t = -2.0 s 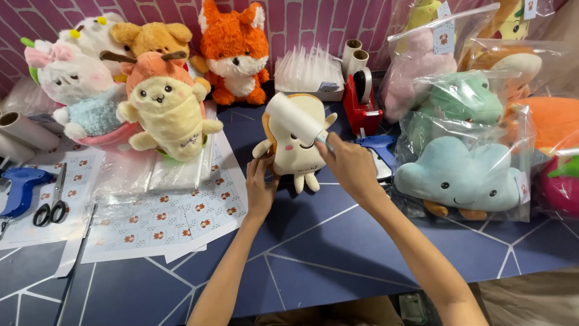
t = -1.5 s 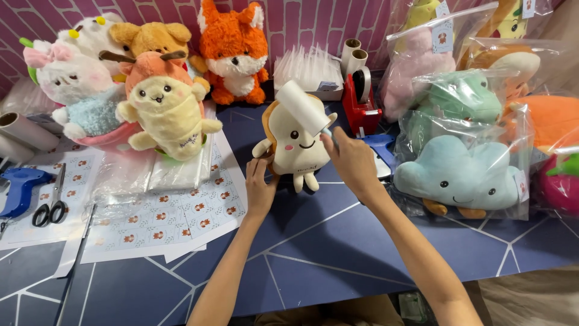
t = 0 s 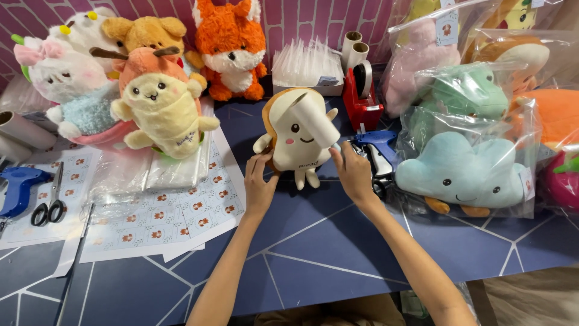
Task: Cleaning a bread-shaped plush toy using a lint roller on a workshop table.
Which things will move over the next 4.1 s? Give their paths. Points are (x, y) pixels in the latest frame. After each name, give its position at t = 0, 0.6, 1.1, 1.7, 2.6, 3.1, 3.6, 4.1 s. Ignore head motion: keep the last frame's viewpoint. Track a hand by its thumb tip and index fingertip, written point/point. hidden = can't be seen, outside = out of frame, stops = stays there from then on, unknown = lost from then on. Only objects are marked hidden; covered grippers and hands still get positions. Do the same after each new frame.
bread-shaped plush toy: (297, 132) (296, 132) (294, 132) (296, 131) (288, 129) stops
white lint roller with blue handle: (315, 121) (332, 114) (317, 124) (327, 121) (285, 154) (286, 154) (289, 152) (291, 152)
left hand: (278, 169)/(273, 156) (274, 169)/(269, 154) (276, 167)/(269, 153) (278, 167)/(270, 150) (276, 165)/(263, 152) stops
right hand: (330, 151)/(341, 152) (340, 148)/(341, 159) (329, 156)/(333, 155) (336, 153)/(340, 159) (306, 177)/(317, 175) (307, 178)/(318, 176) (308, 176)/(318, 176) (312, 175)/(322, 176)

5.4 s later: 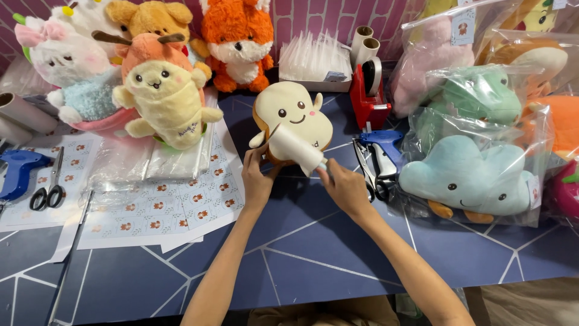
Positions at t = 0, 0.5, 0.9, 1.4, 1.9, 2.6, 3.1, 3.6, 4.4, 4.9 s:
white lint roller with blue handle: (297, 149) (289, 156) (292, 152) (297, 156) (299, 162) (313, 142) (304, 163) (304, 157) (301, 162) (295, 164)
left hand: (284, 161)/(268, 145) (281, 160)/(266, 144) (278, 161)/(264, 145) (269, 156)/(255, 133) (270, 155)/(256, 136) (270, 155)/(263, 138) (269, 156)/(262, 138) (269, 155)/(262, 138) (269, 157)/(262, 146) (271, 158)/(257, 144)
right hand: (317, 171)/(329, 171) (313, 176)/(324, 176) (313, 175)/(326, 175) (323, 171)/(336, 170) (327, 172)/(339, 171) (338, 162)/(348, 161) (331, 174)/(341, 171) (332, 170)/(342, 170) (330, 172)/(340, 174) (323, 176)/(334, 175)

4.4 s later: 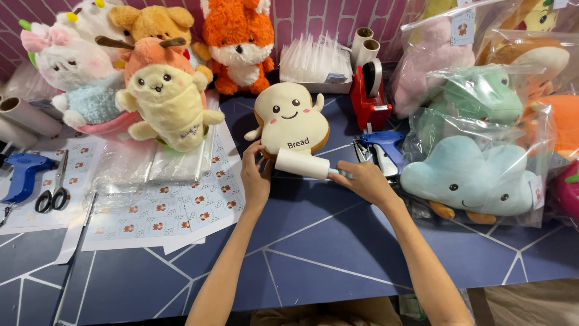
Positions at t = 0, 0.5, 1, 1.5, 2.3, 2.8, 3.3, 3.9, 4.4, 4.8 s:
white lint roller with blue handle: (302, 164) (296, 165) (295, 163) (290, 160) (296, 153) (308, 144) (304, 148) (308, 143) (320, 131) (307, 146)
left hand: (270, 158)/(263, 148) (273, 160)/(259, 146) (274, 159)/(259, 146) (276, 161)/(260, 147) (274, 160)/(260, 147) (263, 160)/(253, 146) (265, 159)/(253, 141) (267, 159)/(266, 144) stops
right hand: (332, 174)/(341, 175) (324, 178)/(335, 176) (322, 176)/(334, 175) (316, 178)/(329, 177) (318, 173)/(332, 175) (327, 168)/(339, 170) (326, 169)/(338, 169) (329, 164)/(342, 165) (336, 157)/(344, 162) (327, 167)/(339, 167)

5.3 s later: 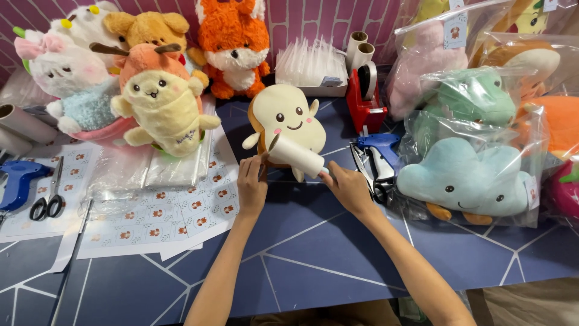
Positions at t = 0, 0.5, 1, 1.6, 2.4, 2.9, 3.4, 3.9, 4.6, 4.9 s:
white lint roller with blue handle: (297, 156) (300, 152) (299, 153) (296, 153) (294, 151) (287, 156) (285, 150) (292, 132) (291, 113) (296, 105)
left hand: (262, 164)/(266, 158) (265, 165)/(272, 163) (270, 167)/(278, 160) (271, 166)/(280, 161) (269, 165)/(274, 167) stops
right hand: (320, 175)/(331, 172) (319, 174)/(330, 175) (319, 175)/(330, 173) (317, 175)/(328, 172) (314, 175)/(326, 173) (307, 178)/(320, 174) (308, 170)/(321, 166) (309, 157)/(321, 158) (309, 140)/(322, 140) (311, 135)/(324, 133)

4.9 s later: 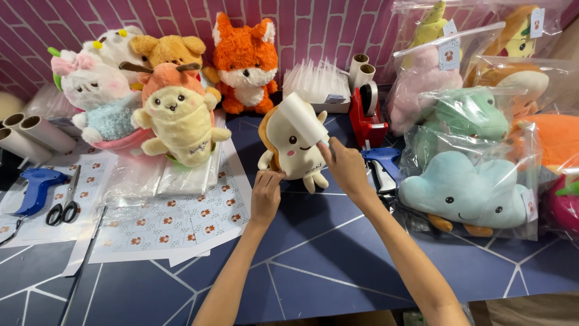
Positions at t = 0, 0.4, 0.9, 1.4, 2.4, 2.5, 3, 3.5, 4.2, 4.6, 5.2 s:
bread-shaped plush toy: (294, 141) (297, 142) (298, 142) (291, 142) (280, 142) (289, 146) (291, 149) (289, 147) (288, 146) (286, 148) (298, 149)
white lint roller with blue handle: (304, 120) (323, 108) (327, 114) (330, 130) (331, 133) (308, 148) (301, 150) (308, 146) (300, 154) (330, 131) (343, 125)
left hand: (275, 177)/(284, 178) (276, 178)/(284, 177) (272, 178)/(282, 177) (261, 171)/(274, 166) (271, 171)/(250, 153) (279, 174)/(260, 151) (278, 174)/(271, 155) (274, 173)/(263, 155) (273, 172)/(264, 155) (273, 177)/(266, 160) (282, 177)/(272, 169)
right hand: (317, 147)/(329, 146) (333, 135)/(337, 145) (337, 141)/(336, 160) (338, 157)/(336, 176) (339, 164)/(334, 176) (324, 173)/(327, 180) (318, 176)/(326, 180) (323, 174)/(327, 182) (317, 181)/(321, 180) (340, 161)/(340, 169) (352, 153)/(351, 173)

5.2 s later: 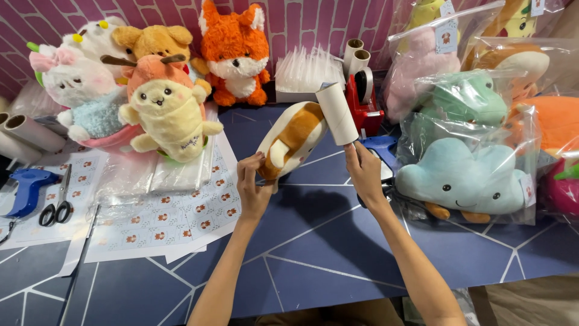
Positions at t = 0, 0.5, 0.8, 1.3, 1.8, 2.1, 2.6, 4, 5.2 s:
bread-shaped plush toy: (291, 140) (294, 144) (294, 145) (291, 139) (285, 138) (282, 142) stops
white lint roller with blue handle: (337, 114) (338, 113) (334, 116) (321, 125) (322, 125) (320, 126) (316, 131) (297, 145) (304, 135)
left hand: (276, 170)/(265, 163) (278, 178)/(268, 148) (289, 164)/(267, 140) (298, 145)/(276, 129) (292, 152)/(271, 144) (285, 156)/(267, 149) (285, 161)/(267, 154) (286, 160)/(270, 150) (287, 161)/(277, 144)
right hand: (347, 144)/(347, 163) (349, 142)/(351, 162) (348, 145)/(353, 167) (338, 154)/(344, 168) (338, 153)/(343, 161) (335, 153)/(342, 159) (333, 157)/(342, 160) (320, 171)/(327, 172) (322, 164)/(331, 172)

